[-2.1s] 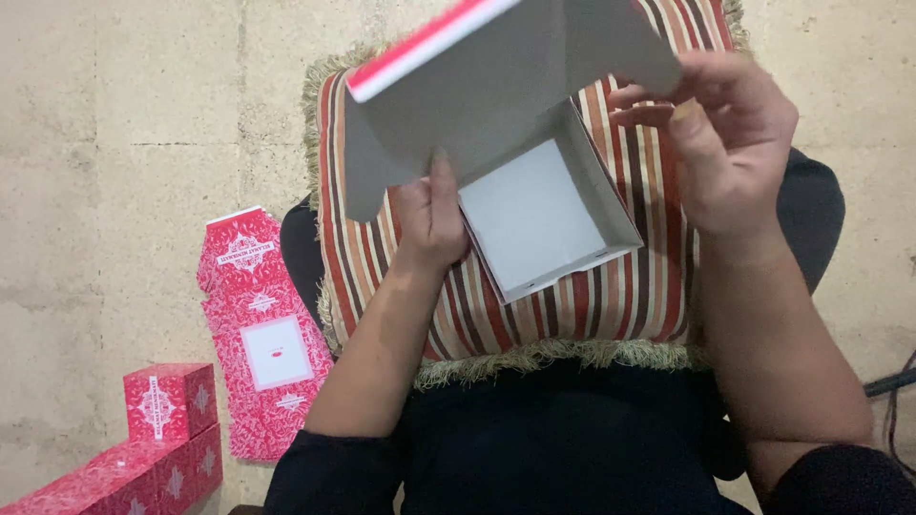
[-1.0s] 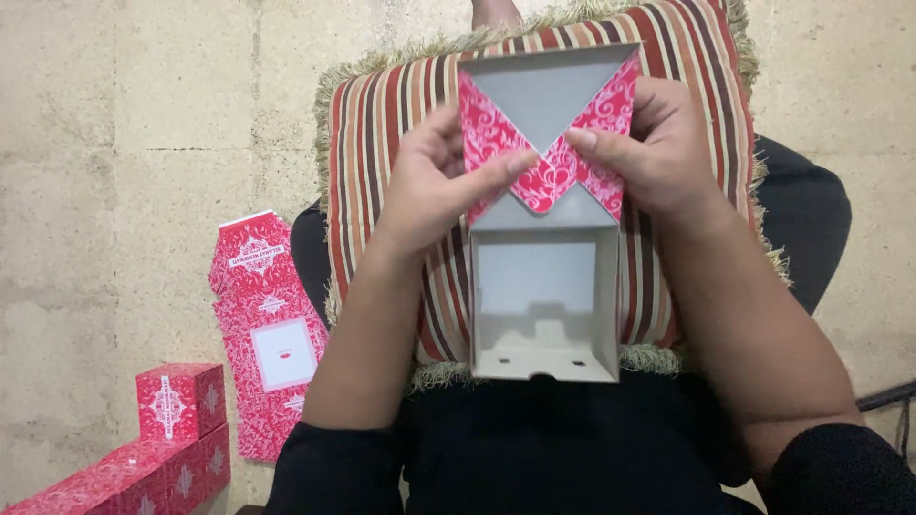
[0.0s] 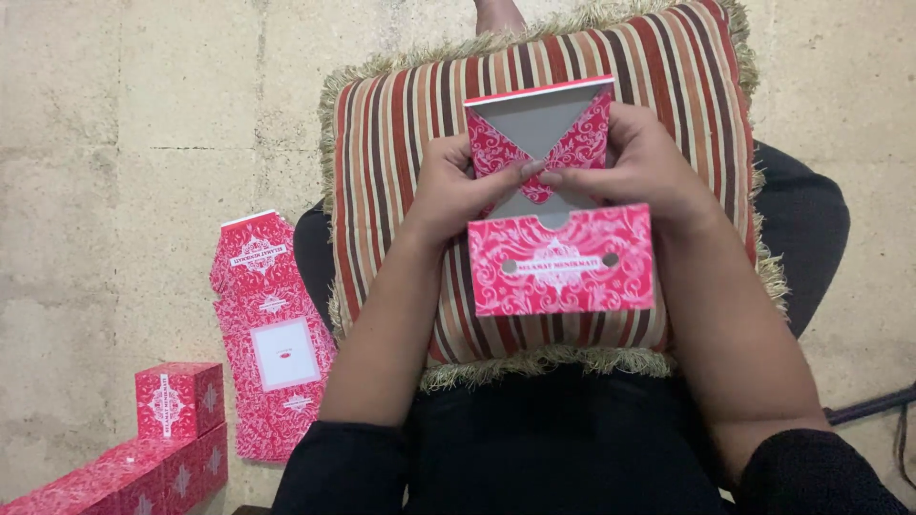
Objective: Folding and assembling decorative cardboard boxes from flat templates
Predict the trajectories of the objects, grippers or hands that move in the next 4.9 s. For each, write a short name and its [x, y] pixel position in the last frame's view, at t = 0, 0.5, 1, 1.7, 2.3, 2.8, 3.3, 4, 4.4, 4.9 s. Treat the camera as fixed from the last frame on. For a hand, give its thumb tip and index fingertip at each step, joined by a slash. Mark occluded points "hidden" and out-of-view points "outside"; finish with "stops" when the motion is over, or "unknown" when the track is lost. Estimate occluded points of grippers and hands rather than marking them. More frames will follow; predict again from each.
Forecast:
pink patterned cardboard box with lid: [552, 207] [566, 222] [574, 225] [586, 211] [587, 193] [595, 200] [545, 210] [531, 222] [522, 207] [513, 196]
left hand: [535, 170]/[518, 179] [489, 130]/[489, 170] [481, 118]/[480, 176] [519, 146]/[516, 175] [527, 152]/[518, 186] [534, 176]/[496, 203] [518, 175]/[498, 197] [521, 173]/[509, 183] [517, 148]/[502, 172] [516, 123]/[494, 160]
right hand: [550, 184]/[559, 154] [543, 195]/[557, 163] [541, 196]/[561, 157] [557, 159]/[573, 103] [562, 143]/[580, 97] [563, 145]/[580, 101] [559, 154]/[569, 149] [578, 109]/[575, 150] [552, 127]/[555, 154] [548, 136]/[557, 162]

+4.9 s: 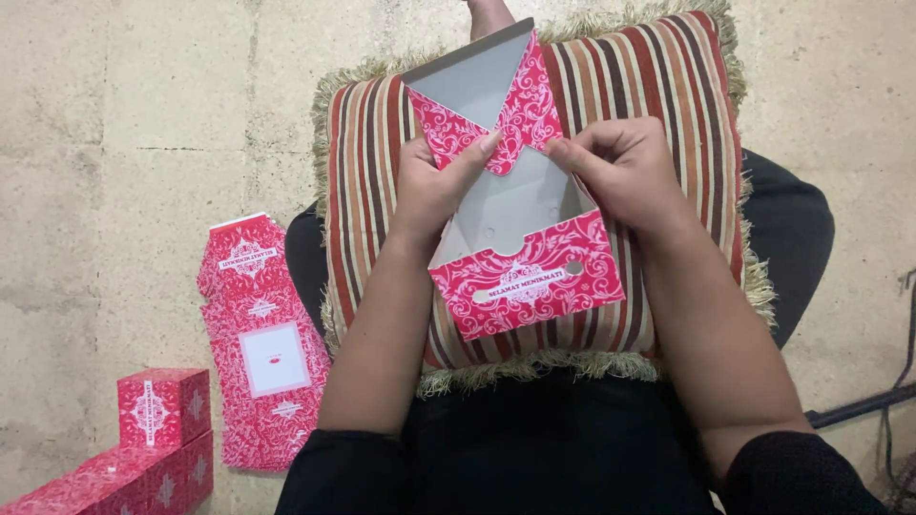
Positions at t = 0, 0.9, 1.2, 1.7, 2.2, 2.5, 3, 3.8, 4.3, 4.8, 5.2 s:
pink patterned cardboard box with lid: [511, 200] [528, 213] [521, 214] [515, 185] [497, 154] [494, 151] [500, 152] [499, 150] [499, 141] stops
left hand: [515, 127]/[493, 164] [512, 187]/[454, 90] [478, 171]/[450, 70] [361, 177]/[390, 62] [454, 239]/[431, 109] [442, 227]/[435, 104] [449, 235]/[440, 106] [449, 231]/[435, 116] [451, 222]/[431, 127] [458, 221]/[428, 116] [462, 225]/[426, 112]
right hand: [545, 141]/[554, 167] [554, 207]/[576, 68] [550, 202]/[579, 50] [563, 167]/[591, 50] [575, 164]/[591, 66] [600, 176]/[589, 74] [570, 173]/[589, 84] [564, 183]/[594, 98] [561, 245]/[615, 62] [541, 248]/[584, 87] [535, 244]/[566, 121]

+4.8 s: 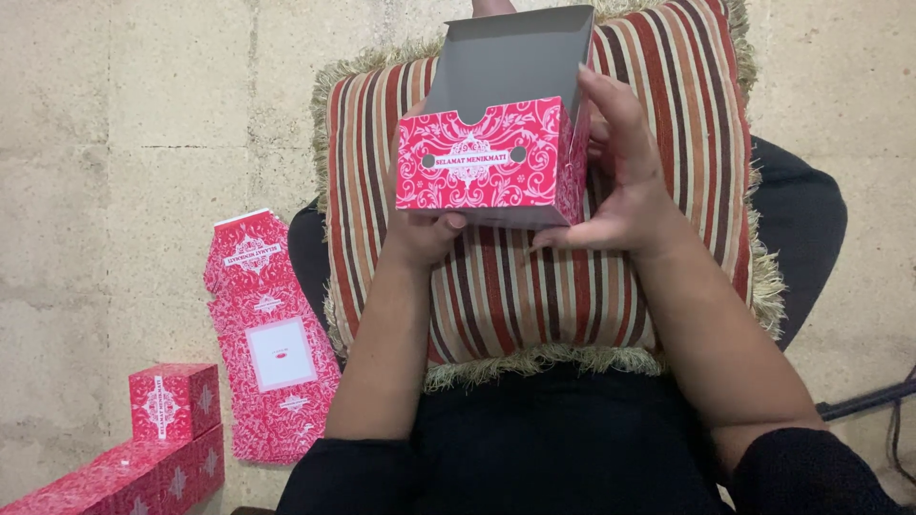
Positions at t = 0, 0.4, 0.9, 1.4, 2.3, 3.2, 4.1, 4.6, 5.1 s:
pink patterned cardboard box with lid: [497, 132] [497, 134] [563, 147] [559, 166] [569, 160] [569, 150] [541, 167] [532, 177] [523, 183]
left hand: [457, 218]/[426, 110] [461, 221]/[424, 107] [404, 238]/[438, 121] [475, 213]/[458, 174] [467, 185]/[449, 173] [451, 221]/[412, 109] [499, 256]/[461, 155] [497, 272]/[448, 152] [496, 261]/[441, 156]
right hand: [542, 244]/[584, 78] [536, 240]/[566, 113] [587, 215]/[617, 94] [602, 202]/[608, 98] [622, 186]/[600, 100] [621, 178]/[610, 107] [577, 259]/[589, 136] [555, 208]/[603, 134] [562, 236]/[629, 138]

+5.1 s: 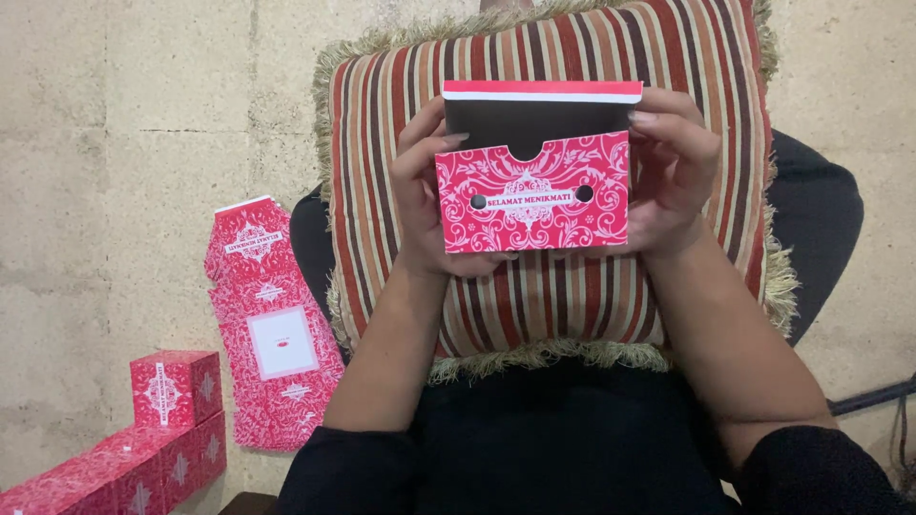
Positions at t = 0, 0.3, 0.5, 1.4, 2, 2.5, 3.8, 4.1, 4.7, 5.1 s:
pink patterned cardboard box with lid: [537, 175] [541, 177] [540, 181] [540, 196] [547, 209] [549, 216] [514, 200] [472, 194] [118, 360] [136, 373]
left hand: [507, 255]/[451, 144] [516, 260]/[449, 146] [514, 258]/[427, 149] [512, 285]/[454, 160] [518, 285]/[441, 165] [519, 284]/[462, 171] [497, 292]/[427, 149] [454, 292]/[400, 192] [166, 356]/[94, 390] [188, 368]/[115, 407]
right hand: [575, 229]/[650, 128] [582, 240]/[652, 126] [579, 240]/[655, 122] [584, 281]/[618, 139] [597, 288]/[628, 148] [596, 283]/[654, 156] [559, 297]/[565, 189] [561, 315]/[581, 175] [584, 285]/[596, 143] [584, 283]/[598, 136]

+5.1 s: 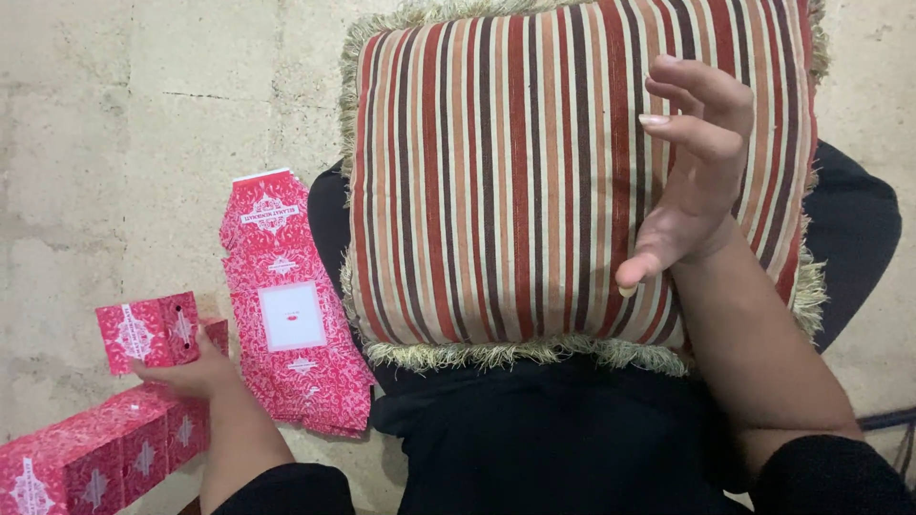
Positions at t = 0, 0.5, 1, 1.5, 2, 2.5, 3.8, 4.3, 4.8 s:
pink patterned cardboard box with lid: [149, 333] [151, 287] [161, 315] [159, 320] [151, 313] [149, 313] [157, 312] [151, 327] [150, 320]
closed pink patterned cardboard box: [205, 343] [204, 300] [195, 295] [196, 294] [204, 298] [203, 303] [201, 297] [198, 308] [199, 307]
left hand: [199, 333]/[127, 365] [209, 291]/[133, 319] [213, 319]/[140, 344] [214, 328]/[135, 353] [203, 322]/[163, 347] [125, 329]/[175, 345] [147, 322]/[173, 347] [141, 333]/[162, 353] [145, 334]/[161, 353]
right hand: [620, 278]/[653, 124] [626, 269]/[654, 117] [639, 272]/[659, 109] [649, 265]/[668, 103] [653, 255]/[664, 98] [666, 235]/[672, 89] [678, 216]/[678, 77] [679, 211]/[673, 74] [680, 207]/[671, 67]

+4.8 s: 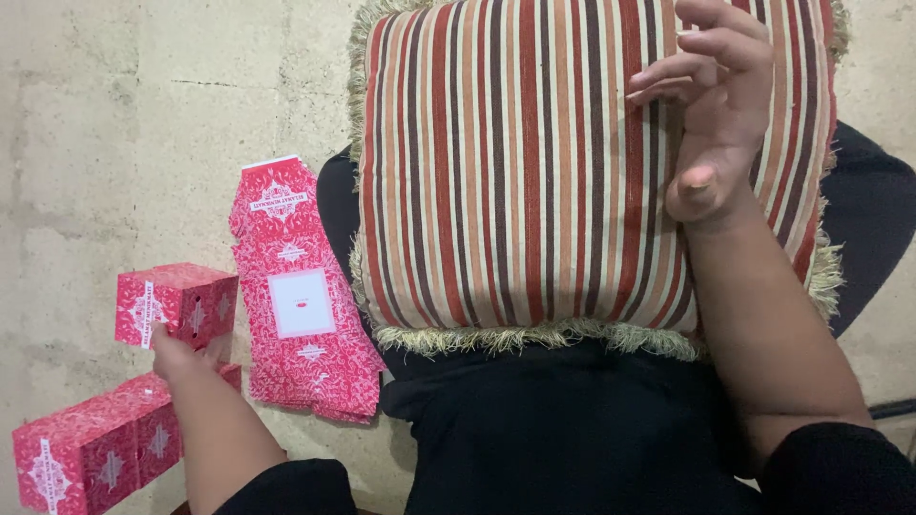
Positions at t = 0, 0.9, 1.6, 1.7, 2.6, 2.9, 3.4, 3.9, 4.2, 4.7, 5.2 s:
flat pink patterned box template: [299, 293] [299, 293] [304, 299] [304, 300] [294, 305] [270, 276] [216, 211] [493, 130] [563, 128] [587, 127] [583, 124]
left hand: [158, 321]/[173, 340] [353, 343]/[303, 296] [350, 350]/[319, 287] [349, 351]/[320, 291] [334, 323]/[330, 313] [277, 298]/[281, 300] [173, 253]/[178, 247] [572, 252]/[570, 223] [570, 287]/[597, 270] [505, 191]/[458, 149] [437, 112]/[358, 67]
right hand: [698, 186]/[690, 42] [611, 116]/[616, 88] [609, 117]/[615, 93] [609, 117]/[615, 93] [605, 118]/[611, 93] [604, 118]/[610, 93] [607, 116]/[612, 91] [912, 58]/outside outside [611, 162]/[678, 36] [598, 180]/[671, 42]

